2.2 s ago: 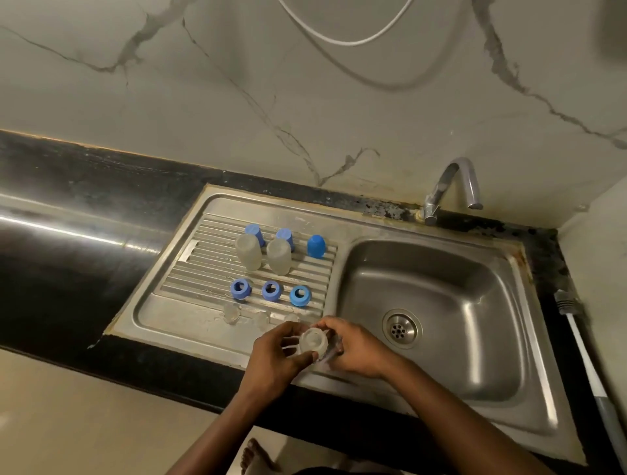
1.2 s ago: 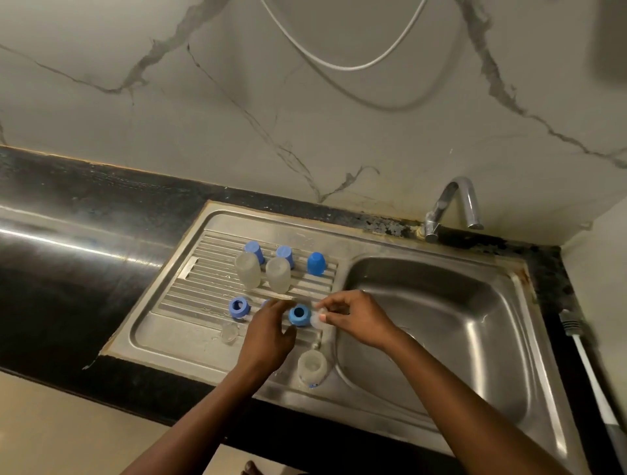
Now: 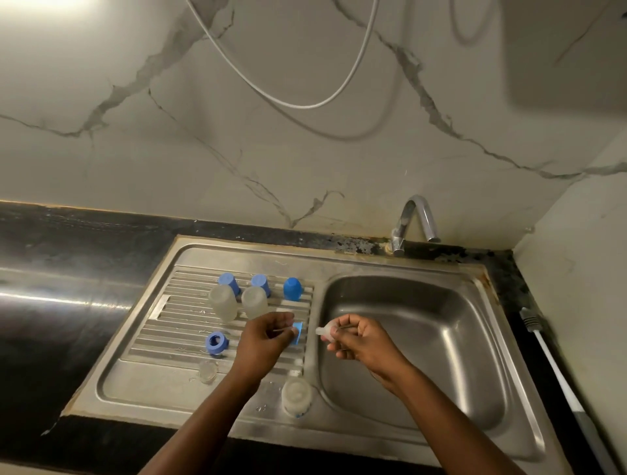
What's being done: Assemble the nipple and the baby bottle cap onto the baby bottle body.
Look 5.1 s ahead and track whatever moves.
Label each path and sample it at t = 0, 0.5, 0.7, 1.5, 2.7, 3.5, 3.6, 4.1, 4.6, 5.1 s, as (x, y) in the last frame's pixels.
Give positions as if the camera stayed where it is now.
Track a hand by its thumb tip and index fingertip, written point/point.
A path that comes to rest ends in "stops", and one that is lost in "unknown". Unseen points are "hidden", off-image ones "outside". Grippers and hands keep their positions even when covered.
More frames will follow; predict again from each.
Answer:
clear silicone nipple: (327, 332) (302, 329) (300, 331) (295, 325) (298, 317) (302, 301) (300, 302) (305, 299) (301, 304) (305, 310)
light blue screw ring: (297, 332) (297, 328) (300, 331) (296, 325) (299, 317) (304, 301) (303, 302) (306, 300) (304, 304) (307, 310)
left hand: (294, 329)/(293, 319) (287, 321)/(300, 319) (288, 321)/(301, 319) (294, 320)/(304, 312) (298, 330)/(301, 305) (294, 313)/(295, 293) (295, 310)/(297, 292) (304, 310)/(309, 300) (299, 312)/(308, 303) (300, 325)/(309, 314)
right hand: (331, 327)/(327, 326) (301, 327)/(305, 321) (297, 328)/(305, 313) (300, 321)/(299, 314) (300, 308)/(299, 310) (306, 287)/(306, 299) (305, 287)/(305, 298) (308, 281)/(307, 300) (302, 294)/(299, 300) (298, 303)/(303, 305)

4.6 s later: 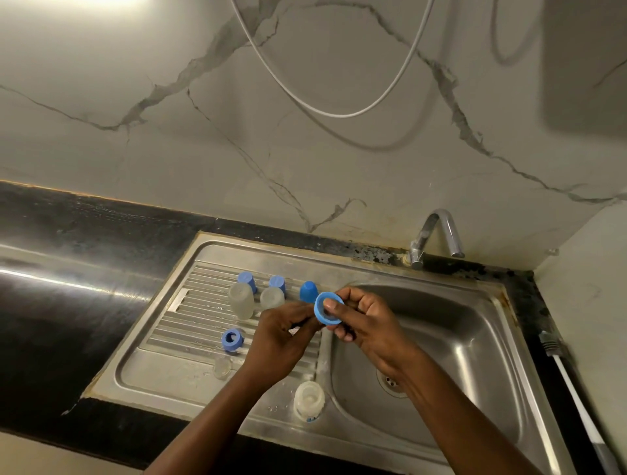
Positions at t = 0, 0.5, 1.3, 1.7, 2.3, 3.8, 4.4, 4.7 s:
clear silicone nipple: (327, 309) (330, 315) (328, 315) (330, 315) (336, 317) (328, 312) (325, 321) (318, 334)
light blue screw ring: (329, 309) (331, 315) (329, 315) (331, 315) (336, 317) (338, 311) (337, 320) (335, 333)
left hand: (321, 316)/(331, 308) (320, 329)/(330, 319) (317, 328)/(324, 319) (317, 334)/(324, 321) (320, 334)/(328, 321) (325, 317)/(325, 308) (318, 328)/(321, 314) (298, 338)/(301, 325)
right hand: (327, 298)/(322, 304) (322, 307)/(326, 309) (324, 306)/(315, 304) (325, 306)/(317, 306) (331, 308)/(321, 306) (337, 292)/(325, 298) (337, 304)/(322, 310) (337, 323)/(322, 318)

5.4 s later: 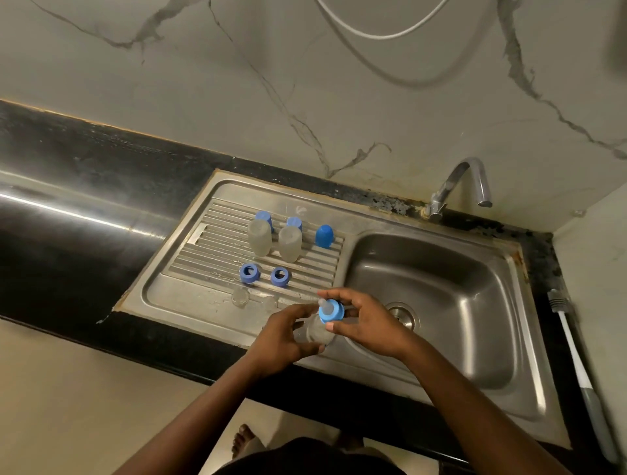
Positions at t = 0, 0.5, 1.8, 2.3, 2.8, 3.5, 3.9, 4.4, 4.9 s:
light blue screw ring: (330, 311) (327, 320) (321, 317) (324, 322) (323, 320) (324, 321) (324, 319) (325, 324) (326, 324)
left hand: (325, 344)/(319, 304) (331, 339)/(327, 309) stops
right hand: (327, 325)/(320, 290) (324, 335)/(316, 306) (306, 324)/(331, 315) (323, 330)/(326, 318) (311, 331)/(320, 311) (314, 336)/(321, 309) (309, 328)/(336, 317) (324, 334)/(326, 319) (328, 335)/(321, 316)

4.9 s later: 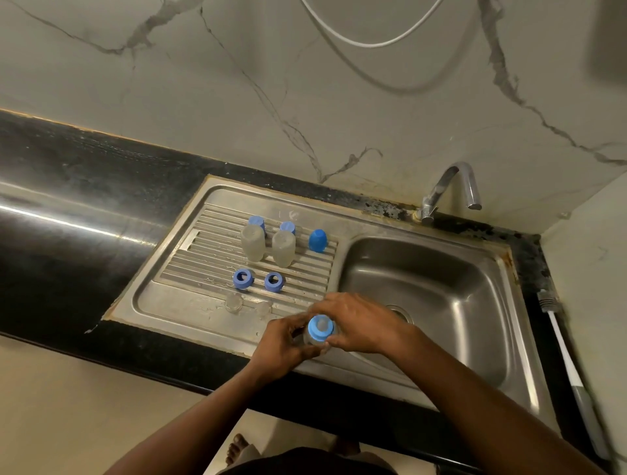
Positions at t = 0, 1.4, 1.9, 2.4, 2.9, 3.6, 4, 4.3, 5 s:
clear printed baby bottle body: (313, 341) (316, 335) (303, 299) (295, 290) (307, 286) (314, 293) (320, 291) (319, 293) (341, 218)
clear silicone nipple: (322, 323) (318, 315) (302, 271) (302, 258) (328, 259) hidden hidden hidden hidden
light blue screw ring: (320, 328) (318, 321) (303, 280) (300, 268) (321, 268) (331, 279) (337, 276) (337, 279) hidden
bright blue dome cap: (317, 240) (317, 240) (317, 237) (323, 230) (343, 246) (341, 268) (348, 268) (347, 271) (357, 196)
left hand: (328, 343)/(325, 316) (328, 340)/(322, 310) (317, 302)/(304, 280) (311, 290)/(295, 267) (327, 293)/(318, 260) (337, 302)/(327, 269) (344, 303)/(331, 267) (342, 305)/(331, 271) (311, 268)/(296, 250)
right hand: (323, 340)/(315, 320) (330, 268)/(335, 278) (317, 244)/(317, 220) (319, 233)/(322, 216) (345, 250)/(335, 226) (342, 274)/(330, 251) (342, 270)/(339, 253) (334, 269)/(339, 263) (347, 213)/(353, 190)

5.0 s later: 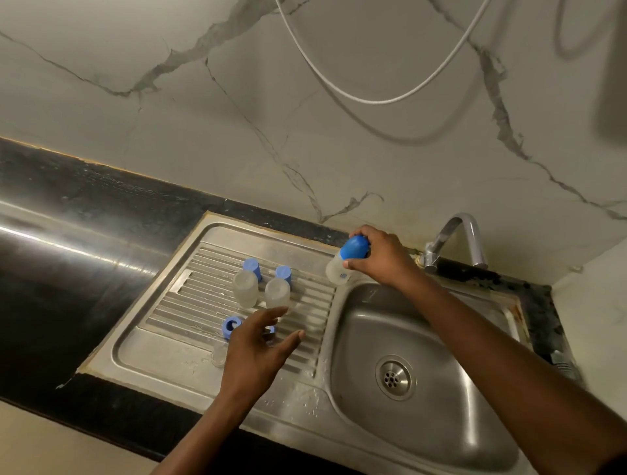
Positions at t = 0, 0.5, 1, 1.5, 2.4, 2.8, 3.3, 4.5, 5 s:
bright blue dome cap: (356, 248) (342, 244) stops
frosted baby bottle body: (277, 294) (277, 294) (277, 294) (277, 295) (294, 320) (299, 370) (296, 390) stops
clear silicone nipple: (252, 367) (252, 367) (252, 367) (252, 367) (252, 367) (252, 367) (252, 367) (265, 344) (325, 342)
left hand: (303, 332)/(287, 308) (283, 333)/(274, 318) (273, 328)/(265, 313) (254, 340)/(242, 325) (284, 327)/(291, 333) (305, 389)/(294, 359) (301, 408)/(292, 372) (245, 361)/(240, 343) (270, 345)/(276, 323)
right hand: (344, 266)/(352, 241) (338, 258)/(340, 236) (335, 249)/(343, 221) (267, 298)/(272, 265) (303, 341)/(319, 308) (299, 398)/(307, 359) (292, 411)/(302, 379) (267, 341)/(270, 337) (327, 332)/(320, 325)

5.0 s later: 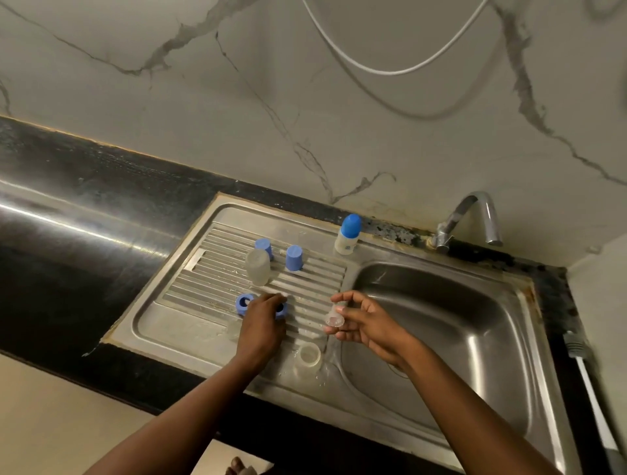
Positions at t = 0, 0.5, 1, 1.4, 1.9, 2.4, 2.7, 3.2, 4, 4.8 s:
clear silicone nipple: (336, 317) (323, 302) (316, 301) (314, 300) (316, 293) (319, 288) (318, 291) (321, 285) (308, 292) (317, 309)
periwinkle screw ring: (280, 309) (301, 298) (315, 301) (314, 300) (316, 294) (319, 288) (318, 291) (321, 285) (308, 292) (319, 308)
left hand: (282, 321)/(288, 299) (294, 295)/(303, 295) (305, 294)/(320, 293) (308, 291)/(324, 291) (309, 284)/(324, 283) (317, 301)/(325, 289) (321, 299)/(327, 287) (309, 286)/(326, 284) (296, 291)/(311, 298) (287, 302)/(305, 308)
right hand: (338, 308)/(331, 302) (328, 303)/(322, 298) (315, 298)/(325, 291) (318, 293)/(317, 289) (314, 285)/(316, 282) (319, 282)/(319, 280) (313, 287)/(322, 287) (322, 279)/(322, 274) (313, 301)/(311, 272) (317, 316)/(321, 290)

